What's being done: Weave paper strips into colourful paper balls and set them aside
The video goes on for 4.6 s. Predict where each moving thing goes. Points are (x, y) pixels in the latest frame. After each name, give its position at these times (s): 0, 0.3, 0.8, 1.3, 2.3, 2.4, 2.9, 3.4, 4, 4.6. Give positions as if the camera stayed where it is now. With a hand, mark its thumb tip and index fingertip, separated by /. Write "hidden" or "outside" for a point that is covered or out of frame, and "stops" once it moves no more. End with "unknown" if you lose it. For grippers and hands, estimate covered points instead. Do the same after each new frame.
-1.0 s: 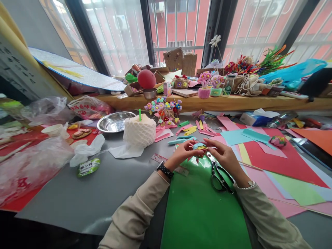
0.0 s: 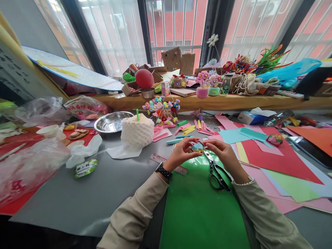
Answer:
left hand: (202, 156)/(200, 141) (204, 160)/(200, 138) (202, 158)/(205, 142) (201, 159)/(206, 145) (203, 155)/(197, 138) (201, 150)/(194, 136) (191, 140)/(199, 147) (189, 137)/(195, 146) (193, 145)/(188, 128) (200, 153)/(196, 137)
right hand: (207, 145)/(202, 144) (205, 146)/(203, 144) (205, 147)/(201, 145) (204, 148)/(200, 148) (205, 149)/(200, 142) (208, 148)/(201, 142) (204, 150)/(200, 144) (202, 155)/(203, 151) (202, 151)/(204, 149) (201, 153)/(205, 135)

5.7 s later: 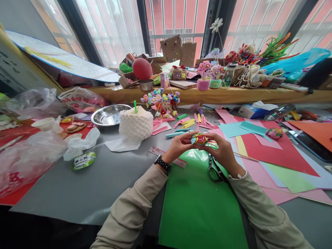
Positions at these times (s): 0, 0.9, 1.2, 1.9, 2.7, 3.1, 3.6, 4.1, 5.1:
multicoloured woven paper ball: (199, 140) (190, 134) (194, 136) (196, 140) (197, 138) stops
thin wooden stick: (246, 157) (218, 131) (206, 142) (201, 145) (228, 147) (226, 147) (219, 149) (219, 148) (223, 145)
left hand: (200, 147)/(200, 131) (197, 142)/(192, 129) (198, 145)/(193, 131) (201, 147)/(196, 136) (198, 142)/(197, 138) (199, 141)/(198, 138) (199, 142)/(196, 132) stops
right hand: (200, 147)/(201, 135) (219, 135)/(219, 137) (207, 143)/(207, 143) (202, 146)/(203, 146) (203, 144)/(201, 145) (200, 143)/(202, 146) (199, 145)/(206, 143) (200, 146)/(210, 149) (200, 146)/(208, 148)

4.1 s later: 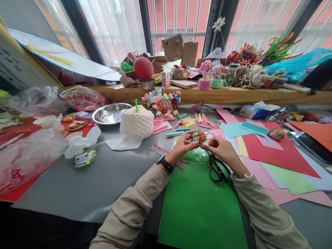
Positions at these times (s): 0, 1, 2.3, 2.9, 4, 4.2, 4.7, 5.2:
thin wooden stick: (220, 148) (223, 145) (220, 144) (223, 143) (208, 142) (207, 139) (205, 145) (208, 139)
left hand: (201, 143)/(197, 130) (201, 143)/(197, 132) (198, 138)/(196, 133) (197, 138)/(195, 133) (196, 139)/(197, 129) (201, 151)/(200, 131) (201, 148)/(201, 134) (196, 138)/(194, 132)
right hand: (200, 145)/(211, 149) (200, 146)/(209, 147) (200, 145)/(209, 142) (200, 143)/(204, 145) (203, 144)/(208, 132) (203, 145)/(205, 133) (201, 147)/(203, 138) (203, 144)/(205, 137)

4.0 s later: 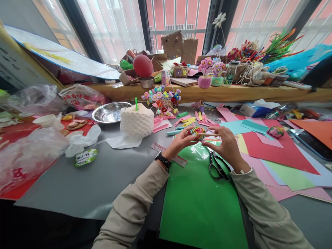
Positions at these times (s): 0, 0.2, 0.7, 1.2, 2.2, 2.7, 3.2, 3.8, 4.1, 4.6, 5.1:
multicoloured woven paper ball: (198, 133) (201, 136) (200, 139) (195, 131) (198, 138) (198, 145) (200, 157) (199, 160) (199, 160) (199, 158) (192, 148)
thin wooden stick: (209, 140) (207, 137) (205, 143) (208, 137) (200, 144) (199, 142) (207, 142) (204, 142) (204, 143) (203, 141) (194, 126)
left hand: (196, 137)/(197, 127) (201, 149)/(200, 129) (201, 146)/(201, 132) (196, 136)/(194, 130) (199, 143)/(200, 141) (199, 143)/(201, 142) (200, 147)/(200, 148) (200, 150)/(199, 150) (200, 149)/(199, 150) (198, 147)/(197, 146) (192, 142)/(190, 138)
right hand: (204, 142)/(208, 131) (203, 143)/(205, 131) (202, 145)/(203, 136) (203, 142)/(205, 135) (203, 141)/(204, 145) (202, 146)/(197, 139) (202, 147)/(201, 150) (201, 150)/(201, 149) (200, 149)/(201, 149) (198, 148)/(200, 147) (191, 139)/(193, 140)

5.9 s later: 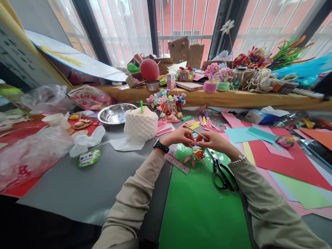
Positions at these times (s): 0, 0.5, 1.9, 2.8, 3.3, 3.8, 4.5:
multicoloured woven paper ball: (198, 154) (198, 153) (200, 142) (199, 143) (198, 143) (198, 149) (201, 136)
thin wooden stick: (197, 132) (199, 130) (206, 121) (202, 126) (201, 127) (199, 131) (199, 130)
left hand: (197, 145)/(194, 143) (198, 144)/(195, 143) (202, 143)/(201, 135) (203, 144)/(199, 137) (196, 128)/(198, 136) (198, 137)/(199, 137) (207, 131)/(203, 131)
right hand: (195, 144)/(197, 144) (199, 144)/(197, 143) (203, 134)/(206, 135) (203, 135)/(205, 138) (202, 135)/(203, 136) (201, 138)/(202, 139) (210, 132)/(206, 130)

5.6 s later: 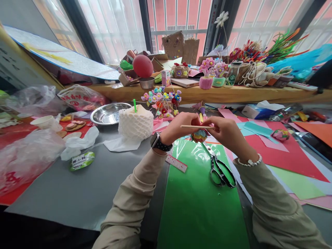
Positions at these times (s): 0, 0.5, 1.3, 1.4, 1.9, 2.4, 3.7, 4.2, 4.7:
multicoloured woven paper ball: (200, 135) (201, 134) (200, 132) (200, 132) (200, 131) (202, 130) (208, 125) stops
thin wooden stick: (198, 127) (208, 121) (205, 121) (203, 121) (200, 121) (200, 122) (220, 115) (222, 117) (213, 121)
left hand: (205, 128)/(198, 129) (202, 127)/(200, 127) (201, 125)/(202, 125) (201, 124)/(202, 125) (199, 124)/(201, 125) (200, 124)/(202, 125) (212, 132)/(211, 122) (212, 135)/(215, 124) (215, 134)/(214, 128)
right hand: (207, 127)/(203, 127) (206, 127)/(204, 125) (205, 126)/(207, 127) (206, 126)/(207, 127) (206, 125)/(207, 127) (206, 124)/(206, 126) (215, 121)/(212, 121) (215, 123)/(211, 122) (216, 122)/(209, 121)

